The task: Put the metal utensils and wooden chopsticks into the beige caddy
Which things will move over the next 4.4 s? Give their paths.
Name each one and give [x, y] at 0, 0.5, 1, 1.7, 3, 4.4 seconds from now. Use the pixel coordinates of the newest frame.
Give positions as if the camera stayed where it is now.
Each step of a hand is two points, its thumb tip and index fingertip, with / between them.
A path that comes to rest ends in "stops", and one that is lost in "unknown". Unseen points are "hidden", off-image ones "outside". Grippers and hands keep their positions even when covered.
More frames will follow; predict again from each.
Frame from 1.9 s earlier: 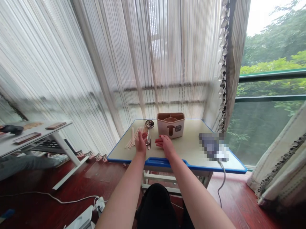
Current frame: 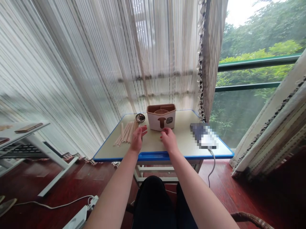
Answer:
right hand: [163, 132]/[163, 129] [160, 132]/[159, 131] [147, 125]/[147, 128] [143, 128]/[143, 128] [144, 127]/[143, 127] [140, 122]/[140, 123]

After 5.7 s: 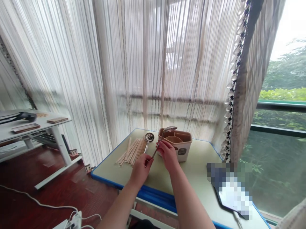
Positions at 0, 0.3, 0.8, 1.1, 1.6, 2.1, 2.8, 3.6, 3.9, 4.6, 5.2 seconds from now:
slotted metal ladle: [159, 144] [158, 145] [157, 145] [157, 145] [148, 149] [147, 155] [150, 151] [149, 151] [151, 148] [154, 148] [193, 121]
slotted metal ladle: hidden hidden hidden hidden hidden [144, 155] [145, 152] [147, 143] stops
left hand: [152, 159]/[152, 161] [152, 160]/[152, 162] [149, 160]/[152, 156] [151, 161]/[151, 160] [149, 159]/[147, 160] [144, 157]/[146, 159] [144, 157]/[145, 160] [137, 158]/[136, 156] [139, 160]/[140, 159] [152, 165]/[152, 166] [185, 145]/[183, 142]
right hand: [160, 143]/[158, 140] [160, 143]/[158, 140] [158, 144]/[157, 141] [157, 145]/[156, 143] [148, 147]/[147, 146] [147, 152]/[148, 152] [149, 150]/[150, 149] [150, 148]/[150, 147] [151, 148]/[152, 146] [155, 142]/[154, 141] [191, 122]/[188, 119]

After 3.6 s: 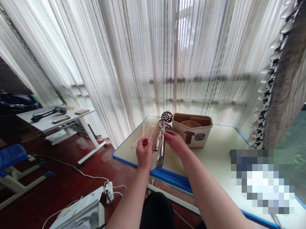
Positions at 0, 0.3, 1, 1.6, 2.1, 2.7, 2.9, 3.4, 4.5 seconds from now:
slotted metal ladle: [163, 135] [165, 133] [168, 132] [219, 98] [240, 87] [231, 103] [229, 107] [226, 116] [221, 121]
left hand: [151, 142]/[150, 141] [154, 144]/[154, 144] [167, 149]/[167, 151] [206, 128]/[203, 125] [224, 110]/[219, 109] [224, 117]/[222, 118] [223, 120]/[221, 122] [221, 123]/[220, 123] [217, 126]/[213, 131]
right hand: [163, 133]/[164, 132] [165, 133]/[165, 131] [169, 126]/[168, 126] [216, 100]/[210, 98] [244, 85]/[238, 82] [229, 107]/[224, 103] [228, 111]/[223, 108] [223, 118]/[219, 118] [221, 121]/[217, 123]

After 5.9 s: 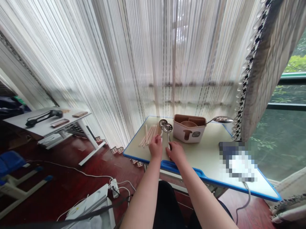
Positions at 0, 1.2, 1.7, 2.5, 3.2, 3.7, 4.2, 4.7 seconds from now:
slotted metal ladle: [169, 136] [167, 143] [164, 143] [163, 141] [164, 132] [189, 113] [209, 101] [214, 105]
left hand: [159, 137]/[159, 134] [164, 139]/[164, 137] [164, 139]/[162, 137] [162, 140]/[161, 137] [166, 134]/[166, 131] [194, 114]/[194, 111] [215, 100]/[215, 98] [219, 106]/[219, 103]
right hand: [168, 146]/[168, 143] [173, 149]/[171, 147] [172, 149]/[170, 148] [171, 153]/[168, 153] [173, 148]/[171, 146] [188, 134]/[187, 128] [205, 117]/[202, 113] [205, 119]/[203, 115]

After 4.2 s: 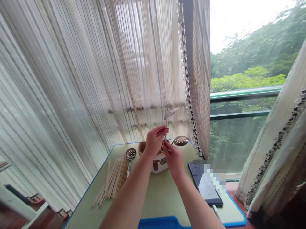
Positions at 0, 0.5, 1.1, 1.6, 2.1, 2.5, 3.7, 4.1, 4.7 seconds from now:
slotted metal ladle: [165, 128] [171, 131] [171, 142] [171, 144] [173, 142] stops
slotted metal ladle: [130, 163] [130, 163] [130, 163] [130, 163] [130, 163] [130, 163] [129, 164] [130, 159] [124, 160]
left hand: [168, 130]/[168, 126] [173, 135]/[173, 130] [170, 146]/[171, 144] [171, 148]/[173, 147] [161, 146]/[163, 143] [127, 154]/[126, 152] [130, 168]/[129, 166] [130, 164]/[130, 163] [126, 155]/[124, 156]
right hand: [164, 146]/[163, 141] [166, 147]/[165, 141] [171, 155]/[171, 151] [169, 156]/[171, 151] [170, 157]/[171, 152] [141, 180]/[139, 176] [142, 176]/[142, 175] [144, 174]/[144, 175] [136, 187]/[137, 188]

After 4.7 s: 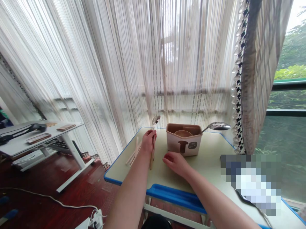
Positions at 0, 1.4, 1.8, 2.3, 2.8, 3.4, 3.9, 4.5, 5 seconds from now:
slotted metal ladle: [154, 134] [161, 140] [161, 138] [162, 135] [168, 129] [199, 99] [212, 101] [219, 96] [215, 109]
left hand: [156, 131]/[154, 132] [162, 133]/[156, 129] [161, 133]/[158, 129] [162, 131]/[161, 129] [165, 128]/[163, 126] [197, 102]/[194, 101] [209, 100]/[206, 98] [210, 100]/[206, 97] [209, 116]/[208, 113]
right hand: [164, 159]/[164, 161] [168, 151]/[164, 152] [165, 154]/[164, 153] [168, 153]/[166, 151] [170, 151]/[167, 151] [194, 132]/[192, 129] [198, 129]/[195, 124] [205, 132]/[205, 127] [211, 135]/[211, 133]

